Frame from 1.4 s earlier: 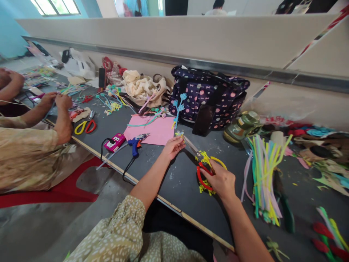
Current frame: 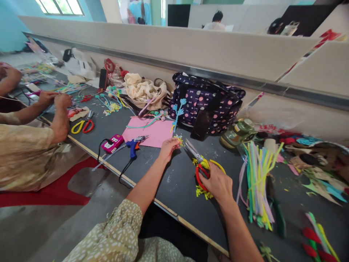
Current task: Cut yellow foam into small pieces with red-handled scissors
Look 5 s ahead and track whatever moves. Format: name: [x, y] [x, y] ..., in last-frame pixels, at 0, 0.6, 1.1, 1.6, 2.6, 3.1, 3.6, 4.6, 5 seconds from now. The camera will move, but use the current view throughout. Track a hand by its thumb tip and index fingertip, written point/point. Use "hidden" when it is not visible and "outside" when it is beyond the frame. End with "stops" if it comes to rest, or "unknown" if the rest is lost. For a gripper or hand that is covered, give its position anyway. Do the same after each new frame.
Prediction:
red and yellow handled scissors: [202, 164] [211, 161] [217, 161] [221, 162] [221, 162] [215, 162] [210, 163] [201, 165] [201, 166]
left hand: [180, 141]/[179, 141] [179, 140]/[178, 141] [195, 158]/[197, 157] [203, 168]/[204, 169] [202, 162]/[201, 164] [201, 170]/[199, 169] [202, 170]/[198, 169] [183, 143]/[181, 142] [184, 144]/[182, 143]
right hand: [200, 171]/[207, 163] [208, 168]/[215, 164] [216, 166]/[214, 162] [221, 164]/[218, 162] [220, 165]/[217, 162] [213, 168]/[216, 162] unknown

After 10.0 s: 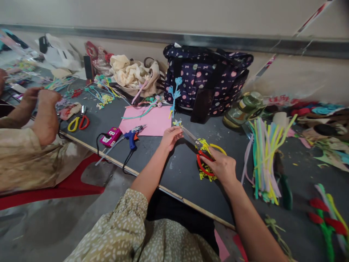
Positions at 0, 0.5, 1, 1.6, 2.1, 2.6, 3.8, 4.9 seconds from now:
red and yellow handled scissors: [202, 149] [206, 148] [202, 150] [202, 149] [202, 149] [206, 147] [227, 141] [222, 145]
left hand: [183, 130]/[181, 129] [182, 129]/[180, 127] [182, 130]/[180, 128] [183, 131]/[180, 130] [182, 130]/[181, 129] [187, 135]/[188, 128] [204, 160]/[204, 160] [191, 137]/[190, 135]
right hand: [203, 156]/[207, 149] [204, 155]/[213, 144] [202, 157]/[207, 148] [202, 157]/[206, 149] [204, 156]/[207, 149] [205, 155]/[212, 145] [226, 145]/[224, 143] [219, 149]/[221, 145]

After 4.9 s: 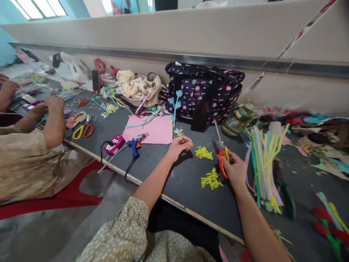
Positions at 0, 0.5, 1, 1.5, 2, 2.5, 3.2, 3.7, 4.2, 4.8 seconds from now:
red and yellow handled scissors: [222, 152] [209, 157] [205, 156] [203, 157] stops
left hand: [193, 144]/[192, 143] [183, 136]/[182, 133] stops
right hand: [220, 156]/[222, 152] [208, 164]/[213, 155] [206, 165]/[210, 157] [205, 165]/[209, 155] stops

